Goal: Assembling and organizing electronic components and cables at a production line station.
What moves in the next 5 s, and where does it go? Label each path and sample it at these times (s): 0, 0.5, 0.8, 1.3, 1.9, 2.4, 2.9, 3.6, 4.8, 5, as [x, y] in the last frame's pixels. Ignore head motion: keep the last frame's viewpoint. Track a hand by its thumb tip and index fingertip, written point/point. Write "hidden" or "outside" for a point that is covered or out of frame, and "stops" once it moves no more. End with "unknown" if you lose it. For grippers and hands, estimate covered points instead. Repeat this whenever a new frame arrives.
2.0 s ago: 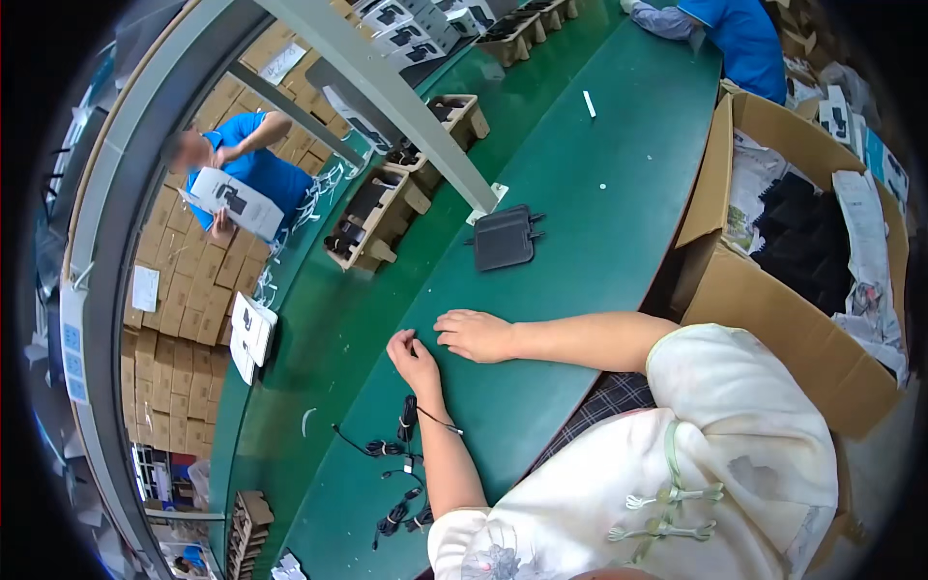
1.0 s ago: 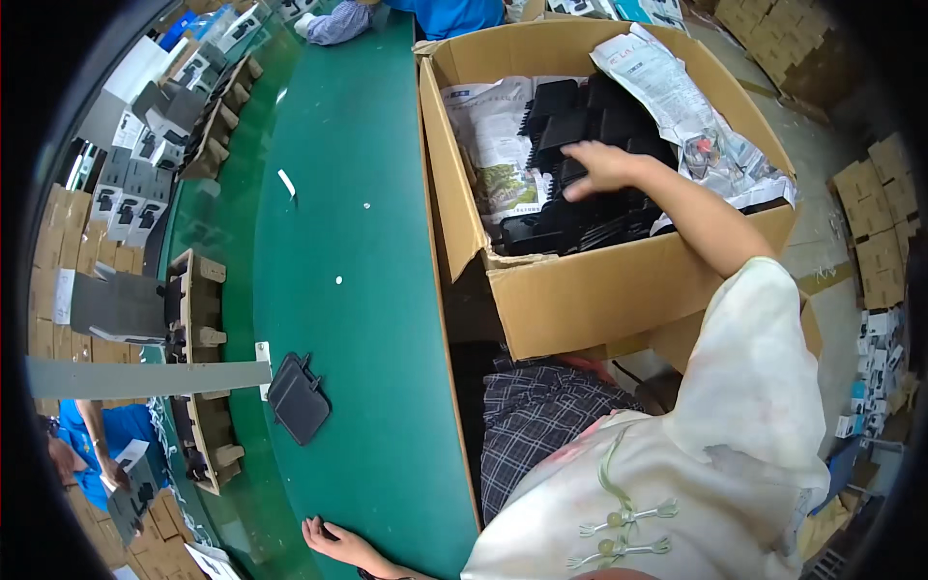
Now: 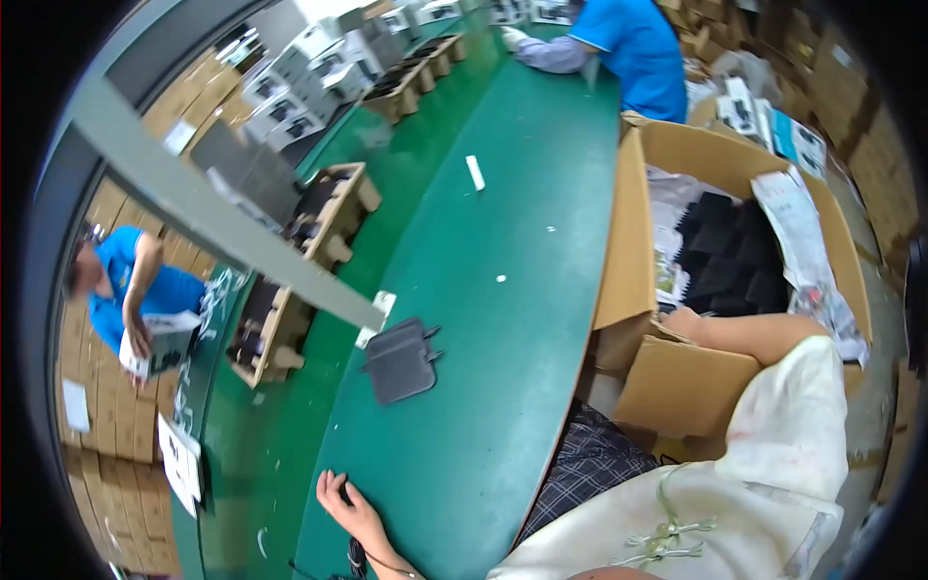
stack of black plastic plates: hidden hidden hidden [719, 129] [391, 472] [403, 465] [401, 472] stops
coiled black USB cable: [357, 555] [357, 555] [357, 555] [357, 555] [353, 564] [366, 557] [366, 557] [342, 560] stops
left hand: [345, 487]/[340, 477] [355, 482]/[347, 473] [360, 486]/[352, 481] [357, 479]/[347, 475] [412, 477]/[362, 459] [418, 462]/[377, 447] [383, 477]/[346, 473] [306, 564]/[295, 563] [522, 552]/[509, 535] [515, 537]/[508, 527]
right hand: [661, 347]/[652, 332] [670, 315]/[670, 308] [688, 310]/[679, 295] [737, 132]/[724, 98] [387, 454]/[367, 427] [378, 417]/[359, 394] [373, 413]/[357, 405] [377, 418]/[364, 413] [373, 430]/[354, 428] [369, 435]/[352, 434]

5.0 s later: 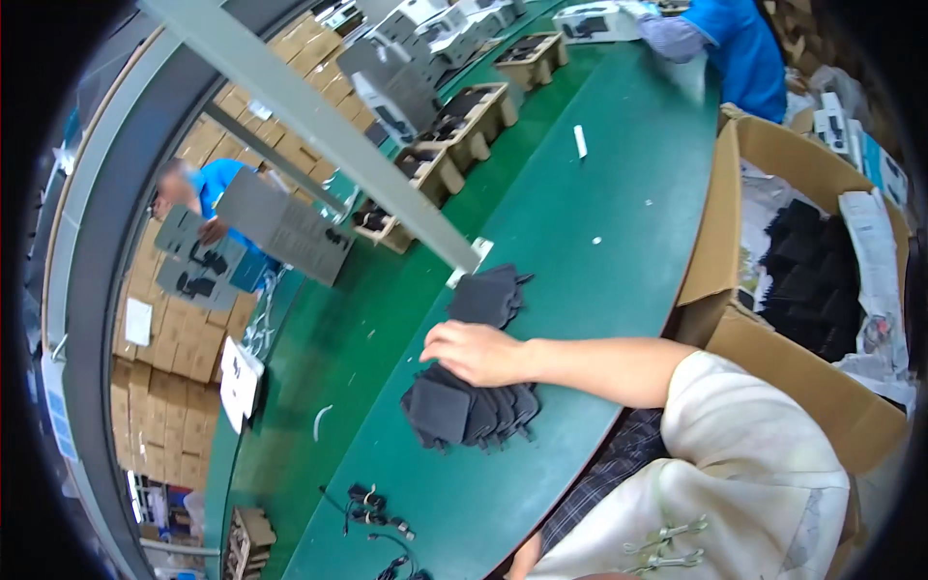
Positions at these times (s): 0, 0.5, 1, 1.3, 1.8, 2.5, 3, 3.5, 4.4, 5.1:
left hand: [553, 515]/[550, 503] [609, 428]/[609, 415] [641, 383]/[640, 370] [655, 372]/[654, 359] [677, 352]/[675, 340] [653, 332]/[652, 321] [539, 362]/[533, 351] [441, 396]/[433, 386] [422, 472]/[417, 467] [541, 490]/[539, 481]
right hand: [444, 364]/[427, 359] [440, 372]/[426, 366] [437, 375]/[426, 370] [439, 374]/[428, 371] [434, 387]/[425, 384] [443, 389]/[432, 387] [446, 384]/[435, 385] [444, 376]/[433, 379] [479, 443]/[475, 459] [469, 440]/[461, 451]

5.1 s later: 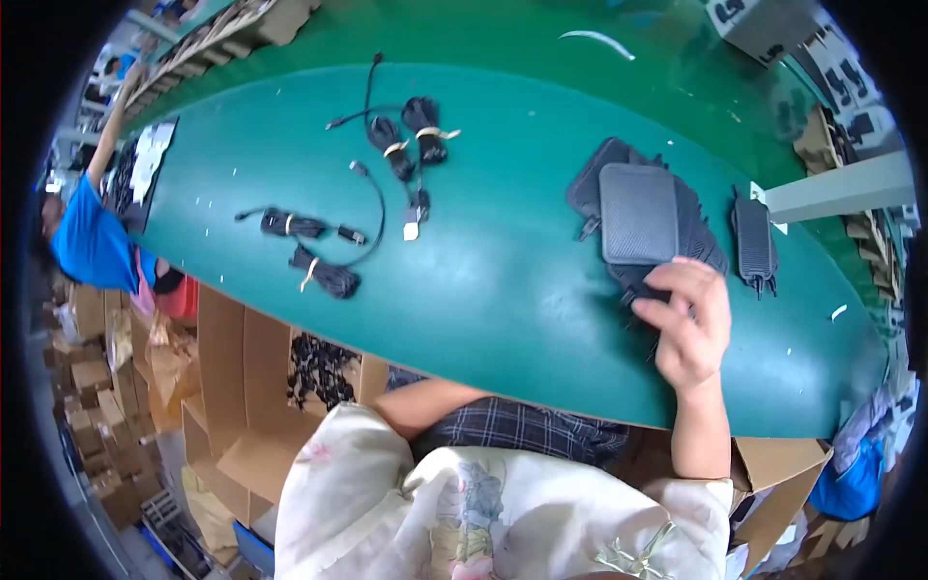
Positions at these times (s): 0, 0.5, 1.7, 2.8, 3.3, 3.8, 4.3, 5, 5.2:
bunch of black cables: hidden hidden hidden [302, 332] [302, 332] [313, 327] [301, 325] [338, 308] [348, 312]
left hand: [514, 330]/[518, 318] [442, 362]/[442, 343] [466, 340]/[468, 320] [356, 390]/[339, 400] [345, 389]/[339, 409] [373, 360]/[371, 364] [378, 309]/[347, 285] [381, 284]/[350, 269] [393, 285]/[368, 267]
right hand: [658, 303]/[646, 301] [601, 303]/[589, 308] [571, 305]/[568, 307] [323, 270]/[295, 275] [317, 298]/[295, 314] [322, 299]/[300, 315] [323, 303]/[297, 319] [326, 324]/[300, 336] [327, 329]/[300, 338]

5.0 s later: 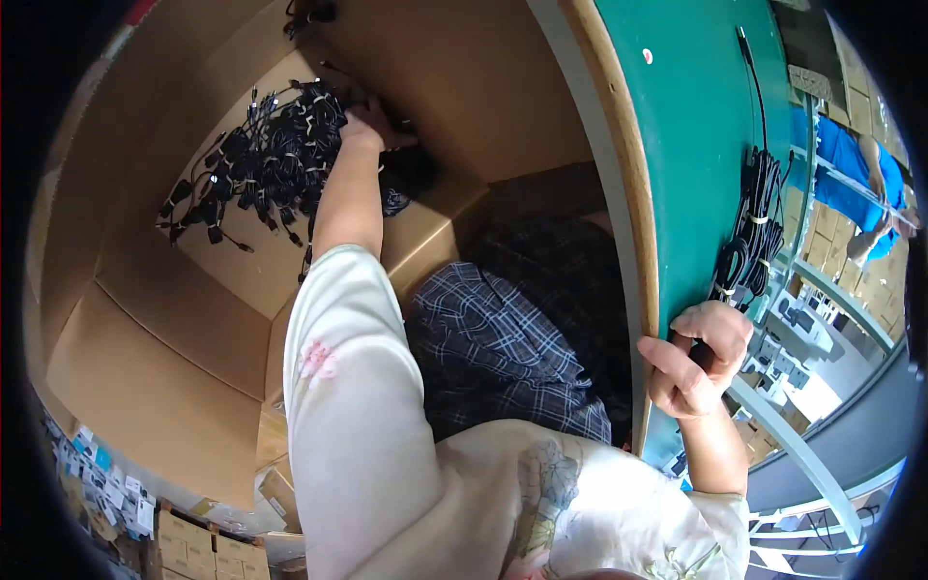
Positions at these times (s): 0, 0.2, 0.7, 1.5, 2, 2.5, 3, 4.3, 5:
bunch of black cables: [362, 145] [361, 156] [348, 171] [288, 258] hidden [765, 147] [761, 129] stops
left hand: [409, 147]/[375, 93] [415, 156]/[395, 109] [387, 159]/[362, 140] [170, 221]/[190, 187] unknown
right hand: [662, 343]/[642, 341] [656, 347]/[641, 343] [648, 342]/[640, 334] [620, 283]/[621, 286] [603, 281]/[595, 276] [594, 278]/[589, 271] [607, 275]/[603, 270] [641, 337]/[647, 315] [634, 304]/[632, 286]

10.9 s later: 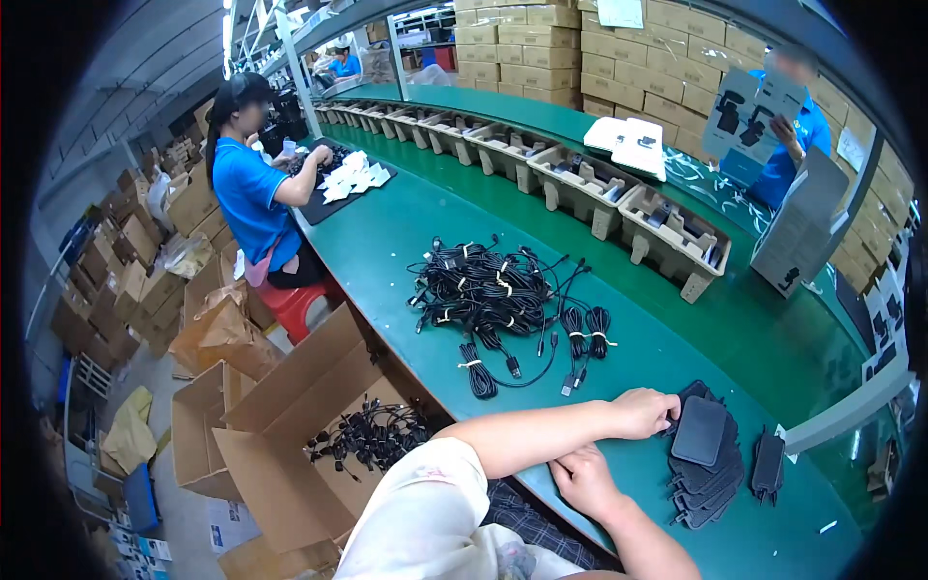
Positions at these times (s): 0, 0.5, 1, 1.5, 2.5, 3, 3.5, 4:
left hand: [666, 425]/[670, 416] [666, 425]/[671, 415] [667, 424]/[670, 415] [666, 424]/[667, 416] [674, 423]/[655, 419] [671, 424]/[649, 421] [664, 421]/[641, 419] unknown

